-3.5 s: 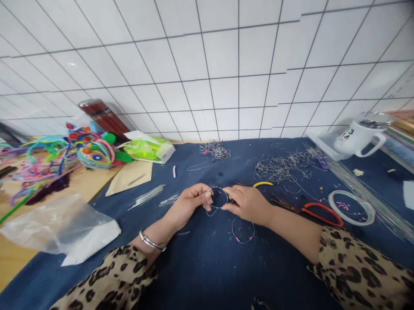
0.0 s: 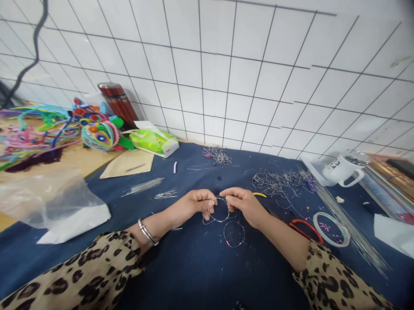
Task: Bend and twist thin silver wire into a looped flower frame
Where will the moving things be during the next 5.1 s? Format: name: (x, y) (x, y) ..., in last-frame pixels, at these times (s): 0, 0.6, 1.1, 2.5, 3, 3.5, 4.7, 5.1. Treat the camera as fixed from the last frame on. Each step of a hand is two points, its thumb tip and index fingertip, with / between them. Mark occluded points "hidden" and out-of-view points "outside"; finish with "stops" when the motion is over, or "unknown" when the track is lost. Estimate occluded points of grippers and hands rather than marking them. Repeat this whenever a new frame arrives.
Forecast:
left hand: (215, 202)/(217, 204) (212, 202)/(214, 204) (212, 201)/(213, 204) (210, 195)/(212, 197) (210, 196)/(212, 197) (211, 198)/(213, 199) (214, 203)/(216, 205) (213, 202)/(216, 201)
right hand: (228, 197)/(222, 195) (229, 211)/(218, 200) (227, 211)/(221, 203) (228, 209)/(227, 203) (227, 208)/(224, 199) (229, 205)/(223, 200) (228, 205)/(221, 200) (226, 209)/(222, 201)

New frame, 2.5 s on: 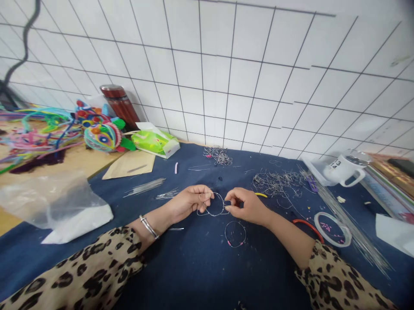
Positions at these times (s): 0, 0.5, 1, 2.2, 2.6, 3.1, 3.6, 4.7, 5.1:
thin silver wire loop frame: (215, 205) (215, 205) (215, 208) (216, 213) (215, 214) (212, 216) (209, 224) (212, 218) (214, 215)
left hand: (211, 196)/(213, 197) (211, 196)/(213, 197) (212, 198)/(214, 199) (215, 203)/(217, 205) (214, 202)/(217, 201) (212, 204)/(216, 203) (211, 213)/(215, 213) (213, 205)/(217, 206) (215, 202)/(217, 203)
right hand: (229, 209)/(228, 203) (228, 207)/(225, 199) (230, 205)/(225, 200) (229, 205)/(222, 200) (227, 209)/(223, 201) (226, 215)/(215, 204) (222, 228)/(214, 215) (224, 205)/(222, 206) (227, 203)/(226, 202)

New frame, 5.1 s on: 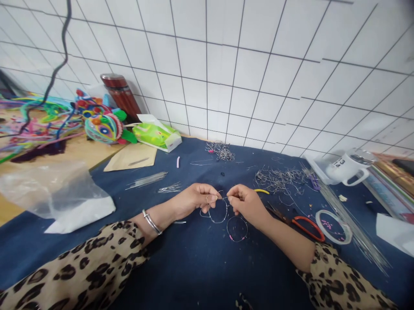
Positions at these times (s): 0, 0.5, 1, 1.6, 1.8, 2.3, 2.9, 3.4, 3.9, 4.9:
left hand: (218, 197)/(220, 198) (221, 203)/(220, 204) (219, 203)/(225, 200) (219, 196)/(220, 199) (219, 195)/(216, 201) (216, 190)/(215, 196) (218, 192)/(216, 198) (219, 194)/(216, 200) (216, 188)/(213, 194) (217, 190)/(215, 195)
right hand: (230, 198)/(229, 197) (227, 205)/(226, 206) (231, 206)/(229, 208) (231, 203)/(232, 206) (230, 198)/(234, 206) (227, 202)/(225, 204) (225, 206)/(223, 201) (224, 207)/(223, 204) (229, 199)/(228, 202) (229, 198)/(232, 204)

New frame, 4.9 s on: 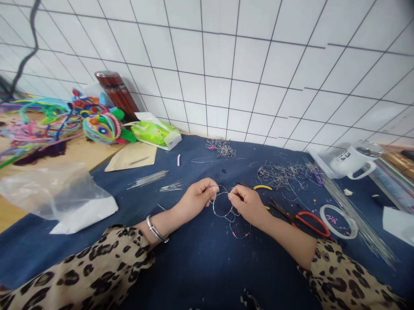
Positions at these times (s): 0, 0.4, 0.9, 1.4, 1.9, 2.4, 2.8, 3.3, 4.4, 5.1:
thin silver wire loop frame: (223, 204) (228, 201) (230, 198) (231, 200) (230, 202) (230, 200) (230, 200) (222, 206) (224, 213) (227, 203)
left hand: (218, 188)/(217, 193) (220, 191)/(219, 196) (220, 201)/(224, 191) (222, 203)/(222, 196) (220, 202)/(219, 201) (221, 197)/(223, 193) (221, 193)/(217, 196) (220, 191)/(218, 193) (222, 198)/(223, 203) (220, 191)/(224, 198)
right hand: (231, 195)/(234, 201) (237, 190)/(237, 197) (238, 188)/(238, 194) (238, 189)/(239, 196) (237, 190)/(238, 197) (238, 189)/(238, 195) (238, 189)/(238, 195) (229, 197)/(228, 193) (229, 195)/(229, 202) (235, 188)/(232, 192)

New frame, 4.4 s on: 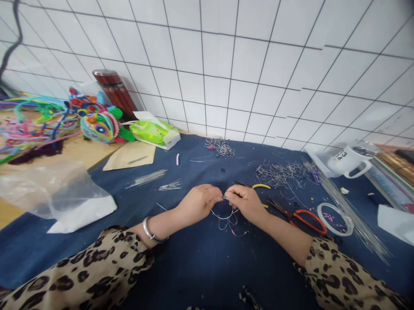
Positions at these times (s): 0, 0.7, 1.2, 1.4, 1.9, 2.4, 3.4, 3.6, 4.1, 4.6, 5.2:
thin silver wire loop frame: (223, 211) (226, 202) (221, 206) (221, 207) (221, 208) (222, 210) (223, 197) (221, 208) (221, 210) (219, 189) (224, 203)
left hand: (221, 197)/(223, 202) (219, 189)/(223, 197) (222, 193)/(224, 201) (222, 195)/(223, 203) (221, 198)/(223, 204) (223, 198)/(225, 205) (217, 186)/(220, 192) (221, 196)/(221, 203) (222, 200)/(221, 204) (212, 182)/(215, 186) (220, 197)/(221, 202)
right hand: (228, 193)/(228, 200) (234, 187)/(232, 191) (230, 192)/(227, 197) (230, 194)/(226, 198) (228, 195)/(225, 199) (228, 193)/(225, 196) (232, 188)/(232, 195) (228, 196)/(227, 202) (226, 197)/(225, 202) (237, 184)/(232, 188) (235, 202)/(231, 209)

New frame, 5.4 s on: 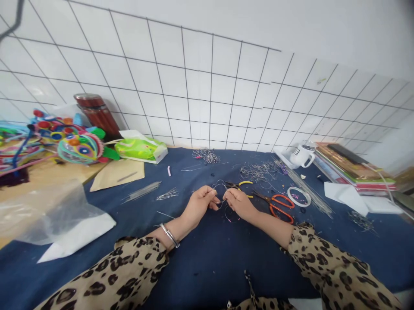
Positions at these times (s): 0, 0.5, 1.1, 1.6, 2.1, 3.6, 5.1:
thin silver wire loop frame: (219, 194) (221, 193) (220, 198) (228, 197) (228, 194) (222, 205) (223, 203)
left hand: (217, 191)/(217, 195) (213, 182)/(215, 183) (217, 189)/(217, 192) (223, 200)/(221, 200) (221, 200)/(219, 203) (220, 205)/(221, 195) (220, 193)/(221, 194)
right hand: (228, 193)/(225, 200) (228, 189)/(230, 196) (227, 194)/(232, 201) (231, 188)/(231, 193) (234, 186)/(233, 189) (227, 194)/(224, 198) (226, 198)/(224, 192)

